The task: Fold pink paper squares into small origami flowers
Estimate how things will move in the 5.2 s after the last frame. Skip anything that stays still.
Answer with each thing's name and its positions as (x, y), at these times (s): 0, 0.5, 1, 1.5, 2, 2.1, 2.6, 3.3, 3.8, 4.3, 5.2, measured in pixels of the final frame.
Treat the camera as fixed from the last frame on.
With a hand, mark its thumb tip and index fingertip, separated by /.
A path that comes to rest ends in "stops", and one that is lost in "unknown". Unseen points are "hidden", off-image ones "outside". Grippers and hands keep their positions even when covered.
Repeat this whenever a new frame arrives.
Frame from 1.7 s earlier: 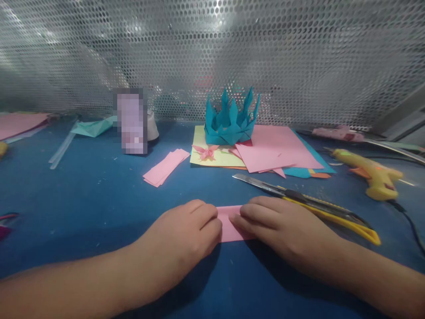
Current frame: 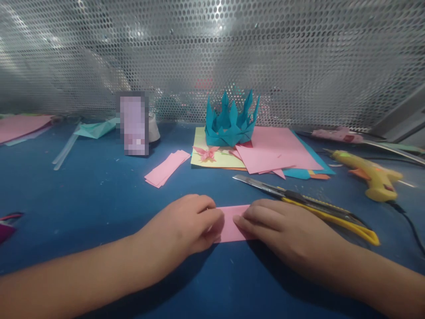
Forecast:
folded pink paper piece: (230, 224) (231, 225) (232, 225) (231, 227) (233, 218) (234, 217) (240, 241) (243, 264) (253, 251) (254, 247) (231, 242)
left hand: (219, 229)/(217, 231) (217, 230)/(222, 221) (216, 228)/(198, 231) (213, 228)/(217, 220) (218, 218)/(214, 215) (222, 215)/(215, 213) (247, 248)/(231, 247) (255, 250)/(232, 254) (251, 262)/(228, 260) (235, 283)/(227, 272) (238, 234)/(223, 248)
right hand: (254, 231)/(238, 229) (258, 229)/(233, 213) (265, 213)/(252, 216) (248, 219)/(245, 218) (254, 223)/(251, 191) (252, 225)/(250, 186) (255, 221)/(260, 227) (246, 249)/(250, 242) (258, 217)/(268, 229) (255, 228)/(267, 224) (267, 182)/(265, 195)

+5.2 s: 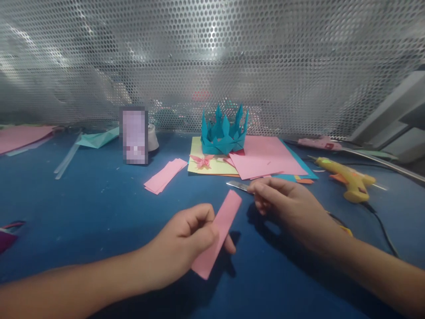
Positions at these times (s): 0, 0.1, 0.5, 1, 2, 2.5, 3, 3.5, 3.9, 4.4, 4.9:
folded pink paper piece: (218, 234) (222, 223) (233, 235) (230, 238) (224, 239) (221, 238) (225, 237) (226, 234) (230, 236) (231, 239) (223, 224)
left hand: (224, 227)/(211, 238) (225, 219)/(217, 234) (234, 225)/(230, 240) (238, 235)/(225, 231) (228, 218)/(224, 209) (220, 210)/(210, 215) (221, 210)/(219, 227) (226, 218)/(221, 223) (229, 223)/(223, 223) (229, 226)/(224, 216) (220, 211)/(226, 212)
right hand: (248, 185)/(248, 196) (236, 201)/(235, 211) (229, 225)/(236, 236) (228, 256)/(230, 231) (232, 236)/(221, 240) (228, 242)/(226, 242) (226, 239)/(243, 227) (230, 219)/(238, 235) (230, 218)/(245, 235) (230, 219)/(250, 238) (229, 215)/(242, 233)

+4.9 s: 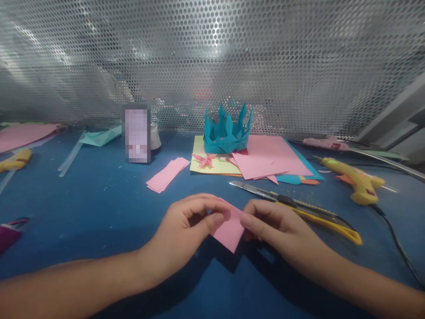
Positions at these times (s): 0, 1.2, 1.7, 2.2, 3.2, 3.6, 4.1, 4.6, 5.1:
folded pink paper piece: (228, 225) (230, 214) (231, 213) (237, 225) (235, 216) (237, 217) (229, 204) (229, 201) (232, 203)
left hand: (225, 212)/(231, 213) (225, 210)/(227, 201) (232, 224)/(229, 200) (236, 230)/(239, 212) (235, 237)/(215, 186) (227, 210)/(224, 200) (216, 199)/(220, 193) (227, 212)/(224, 198) (226, 214)/(229, 213)
right hand: (235, 216)/(248, 235) (232, 227)/(243, 251) (233, 225)/(245, 250) (231, 239)/(243, 252) (246, 215)/(253, 218) (250, 218)/(258, 220) (241, 213)/(236, 209) (242, 220)/(234, 210) (238, 214)/(238, 215)

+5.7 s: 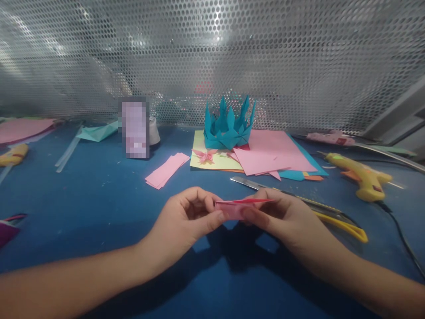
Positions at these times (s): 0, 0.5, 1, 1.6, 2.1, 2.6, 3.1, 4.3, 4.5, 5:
folded pink paper piece: (238, 208) (239, 214) (238, 214) (234, 215) (232, 216) (239, 223) (240, 230) (234, 224) (220, 211) (230, 225)
left hand: (229, 212)/(212, 214) (229, 211)/(216, 205) (227, 209)/(218, 208) (224, 208)/(221, 206) (224, 212)/(219, 210) (228, 225)/(227, 207) (240, 243)/(234, 225) (236, 238)/(227, 222) (232, 226)/(218, 205) (240, 248)/(227, 222)
right hand: (240, 209)/(251, 214) (238, 213)/(247, 204) (239, 208)/(245, 213) (238, 210)/(247, 215) (234, 226)/(238, 214) (234, 223)/(242, 208) (240, 232)/(241, 210) (240, 228)/(246, 202) (249, 214)/(254, 190) (241, 225)/(236, 220)

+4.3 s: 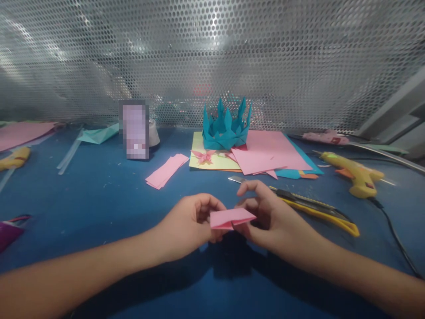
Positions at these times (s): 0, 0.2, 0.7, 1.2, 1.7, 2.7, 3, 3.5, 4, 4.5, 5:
folded pink paper piece: (230, 219) (217, 207) (226, 219) (231, 207) (238, 199) (235, 210) (233, 214) (232, 220) (232, 224) (231, 222) (237, 231)
left hand: (232, 232)/(224, 217) (228, 220)/(215, 201) (235, 240)/(223, 217) (231, 218)/(223, 206) (223, 213)/(219, 212) (229, 216)/(222, 217) (225, 210)/(215, 216) (226, 214)/(219, 218) (228, 229)/(234, 233) (233, 217)/(223, 220) (236, 226)/(229, 231)
right hand: (236, 223)/(242, 198) (244, 209)/(248, 187) (237, 219)/(232, 215) (234, 220)/(238, 231) (236, 217)/(232, 214) (236, 219)/(235, 229) (236, 218)/(235, 232) (239, 222)/(223, 211) (234, 220)/(232, 215) (230, 222)/(231, 218) (235, 220)/(241, 234)

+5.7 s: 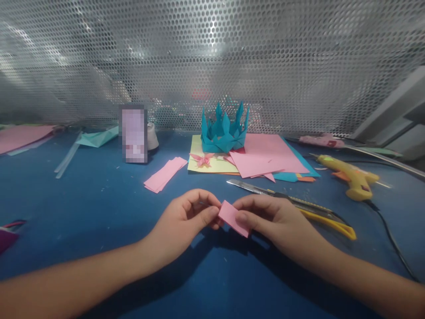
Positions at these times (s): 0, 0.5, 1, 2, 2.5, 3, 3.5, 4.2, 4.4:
folded pink paper piece: (234, 219) (237, 227) (236, 228) (229, 232) (229, 248) (213, 220) (228, 231) (225, 224) (229, 230)
left hand: (221, 207)/(219, 207) (223, 215)/(220, 213) (215, 231)/(215, 229) (227, 216)/(221, 217) (230, 239)/(229, 241) (212, 205)/(209, 211) (225, 214)/(221, 222) (228, 221)/(220, 201) (232, 238)/(220, 201)
right hand: (232, 213)/(228, 216) (233, 220)/(239, 227) (234, 222)/(237, 226) (235, 222)/(237, 230) (234, 235)/(238, 246) (244, 215)/(244, 226) (237, 220)/(241, 235) (234, 231)/(229, 213) (245, 215)/(231, 207)

